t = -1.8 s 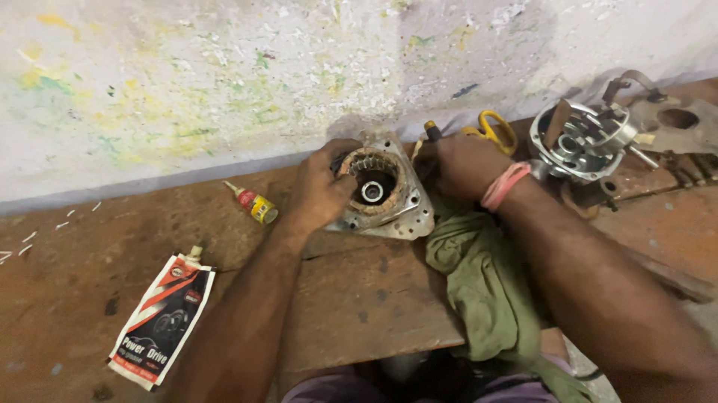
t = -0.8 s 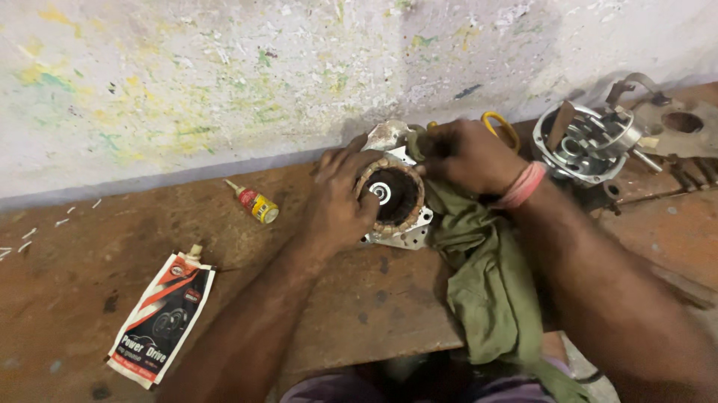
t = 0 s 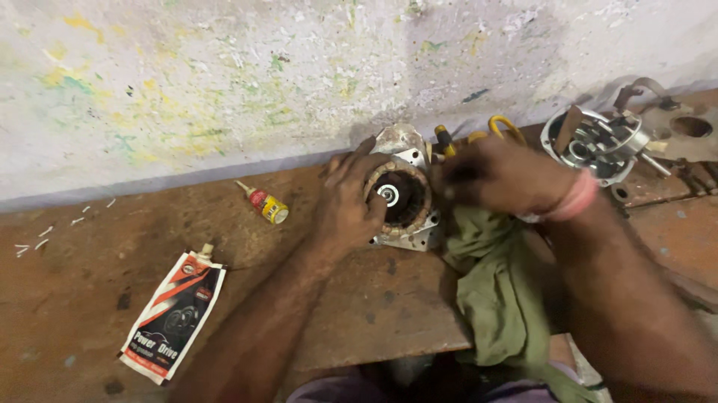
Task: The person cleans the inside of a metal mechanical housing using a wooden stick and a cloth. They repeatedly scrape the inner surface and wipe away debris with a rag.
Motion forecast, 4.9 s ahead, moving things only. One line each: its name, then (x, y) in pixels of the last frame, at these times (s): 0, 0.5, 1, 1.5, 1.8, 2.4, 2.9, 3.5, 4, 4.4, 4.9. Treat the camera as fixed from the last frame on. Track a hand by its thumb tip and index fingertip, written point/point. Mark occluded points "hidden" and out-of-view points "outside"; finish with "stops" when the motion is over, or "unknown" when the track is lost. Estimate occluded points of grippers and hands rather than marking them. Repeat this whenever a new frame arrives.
metal motor housing with copper windings: (397, 195) (398, 198) (398, 197) (388, 196) (383, 194) (382, 193) (383, 195) (383, 193) (389, 195) (385, 190) (383, 191)
olive green cloth: (494, 280) (484, 283) (490, 285) (490, 294) (497, 307) (501, 329) (498, 296) (485, 351) (492, 354) (496, 342) (493, 331)
left hand: (371, 194)/(383, 156) (372, 195)/(384, 157) (372, 196)/(384, 157) (363, 189)/(370, 154) (361, 185)/(364, 155) (357, 183)/(361, 157) (358, 183)/(360, 156) (356, 181)/(357, 157) (371, 180)/(358, 152) (357, 186)/(363, 158) (360, 182)/(366, 154)
right hand: (450, 192)/(443, 187) (412, 157)/(408, 145) (434, 183)/(427, 169) (431, 196)/(431, 190) (435, 235)/(431, 231) (426, 216)/(435, 216) (455, 168)/(456, 161) (386, 275)/(388, 265) (390, 267)/(367, 251) (401, 263)/(373, 237) (412, 256)/(376, 231)

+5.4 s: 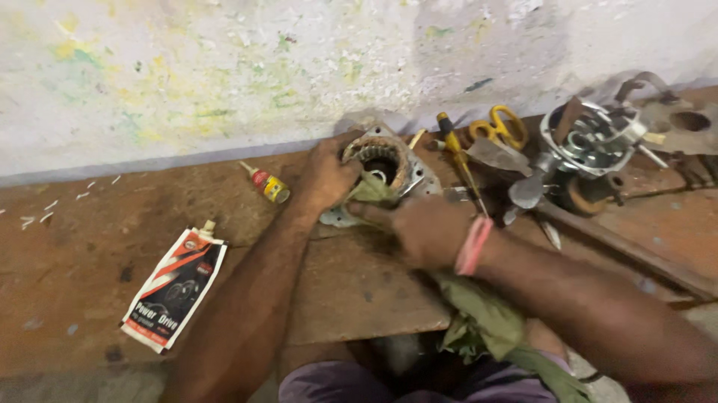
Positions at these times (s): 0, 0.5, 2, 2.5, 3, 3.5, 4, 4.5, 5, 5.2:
olive green cloth: (480, 316) (479, 309) (471, 300) (461, 285) (460, 279) (460, 279) (468, 292) (460, 283) stops
grey piece of sandpaper: (499, 157) (499, 157) (499, 157) (499, 157) (489, 129) (482, 110) (466, 94) (411, 162) (419, 133) (449, 133)
left hand: (355, 160)/(362, 131) (356, 156)/(364, 130) (355, 159)/(363, 131) (352, 161)/(357, 135) (354, 160)/(353, 133) (429, 200)/(419, 160) (457, 243)/(478, 203) (400, 162)/(383, 123) (380, 149)/(376, 142) (411, 175)/(410, 170)
right hand: (419, 241)/(365, 207) (408, 241)/(359, 199) (425, 197)/(419, 155) (424, 233)/(395, 205) (478, 146)/(489, 139) (487, 120)/(500, 121) (461, 129)/(472, 124) (423, 170)/(428, 140) (425, 148)/(415, 138) (433, 143)/(434, 148)

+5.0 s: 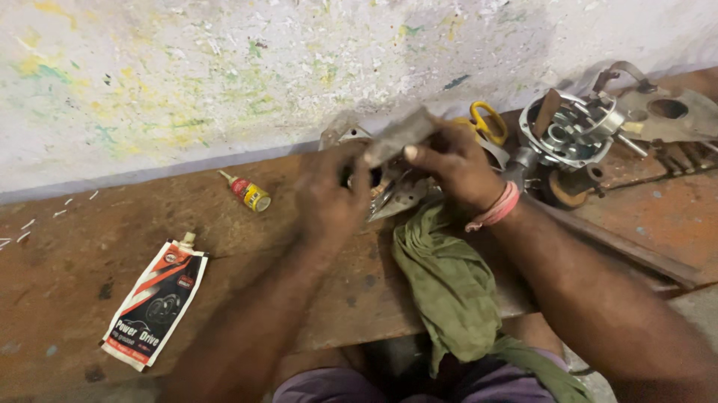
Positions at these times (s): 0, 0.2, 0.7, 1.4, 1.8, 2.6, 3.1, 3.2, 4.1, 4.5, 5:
grey piece of sandpaper: (402, 137) (431, 136) (429, 153) (418, 196) (417, 204) (420, 209) (415, 200) (414, 199) (422, 211) (422, 207) (418, 199)
left hand: (364, 155)/(360, 147) (396, 179)/(394, 174) (367, 152)/(358, 142) (390, 201)/(355, 131) (388, 192)/(352, 126) (390, 196)/(352, 130) stops
right hand: (408, 151)/(399, 142) (417, 146)/(418, 151) (422, 137)/(414, 139) (405, 161)/(414, 151) (403, 160)/(414, 155) (401, 161)/(411, 155) (403, 154)/(410, 151) (403, 157)/(413, 152) (402, 159)/(414, 156) (406, 159)/(403, 145) (400, 155)/(414, 151)

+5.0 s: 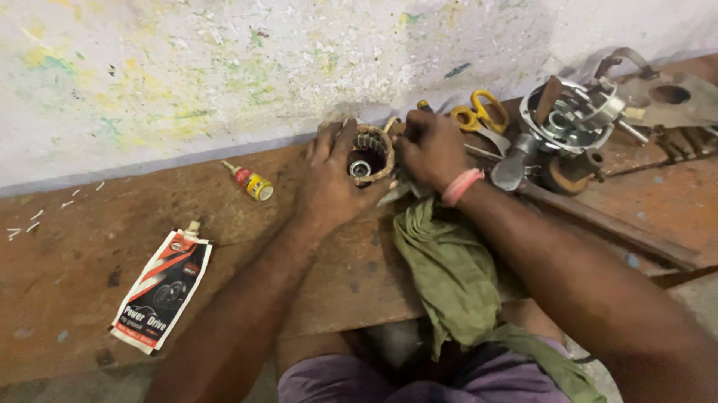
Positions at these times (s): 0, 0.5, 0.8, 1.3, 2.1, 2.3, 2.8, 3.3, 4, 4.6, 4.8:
grey piece of sandpaper: (416, 186) (416, 188) (414, 181) (415, 190) (415, 192) (417, 186) (411, 185) (415, 195) (438, 169) (432, 168) (428, 178)
left hand: (390, 183)/(351, 120) (391, 182)/(352, 120) (392, 182)/(352, 120) (391, 182)/(352, 119) (392, 182)/(351, 120) (391, 181)/(350, 120) (391, 183)/(351, 122) (390, 180)/(349, 118) (386, 176)/(347, 121) (377, 198)/(371, 132) (384, 187)/(377, 129)
right hand: (398, 142)/(412, 138) (399, 143)/(415, 143) (400, 138)/(411, 135) (399, 143)/(410, 140) (401, 145)/(410, 138) (399, 141)/(411, 139) (398, 143)/(409, 139) (397, 146)/(396, 128) (426, 112)/(441, 124) (416, 130)/(427, 134) (412, 134)/(421, 136)

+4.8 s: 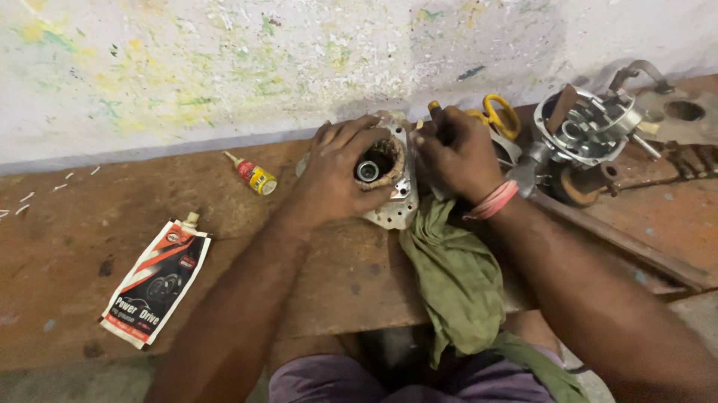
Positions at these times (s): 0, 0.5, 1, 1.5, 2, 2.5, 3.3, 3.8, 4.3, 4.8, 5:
grey piece of sandpaper: (435, 184) (425, 194) (427, 202) (423, 193) (421, 189) (428, 197) (427, 196) (424, 188) (420, 187) (422, 197) (419, 176)
left hand: (390, 190)/(387, 131) (389, 187)/(385, 132) (391, 185)/(385, 135) (389, 188)/(384, 135) (391, 186)/(384, 132) (390, 188)/(382, 129) (391, 188)/(380, 123) stops
right hand: (421, 138)/(431, 140) (412, 149)/(422, 148) (410, 152)/(420, 147) (410, 148)/(422, 146) (408, 148)/(419, 148) (408, 147)/(417, 148) (414, 148)/(417, 147) (412, 151)/(422, 150) (411, 145)/(416, 142) (409, 150)/(420, 150) (399, 131)/(413, 131)

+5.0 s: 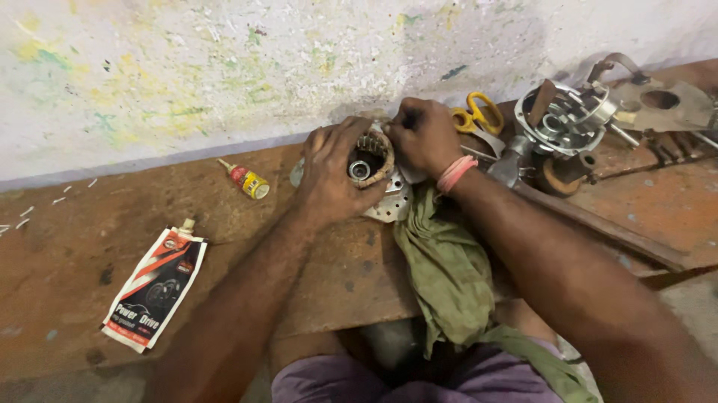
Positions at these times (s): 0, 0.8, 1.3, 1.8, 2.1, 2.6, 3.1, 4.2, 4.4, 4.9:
grey piece of sandpaper: (411, 174) (443, 170) (436, 181) (432, 187) (430, 199) (422, 193) (428, 204) (421, 206) (414, 193) (418, 204)
left hand: (381, 183)/(365, 120) (383, 184)/(342, 117) (351, 145)/(334, 115) (360, 162)/(328, 127) (373, 161)/(342, 113) (377, 169)/(352, 121) stops
right hand: (389, 130)/(402, 130) (425, 117)/(435, 126) (416, 136)/(429, 139) (409, 146)/(420, 143) (407, 159)/(413, 150) (408, 149)/(414, 145) (397, 149)/(409, 137) (403, 151)/(409, 141) (405, 146)/(415, 143) (402, 146)/(406, 137)

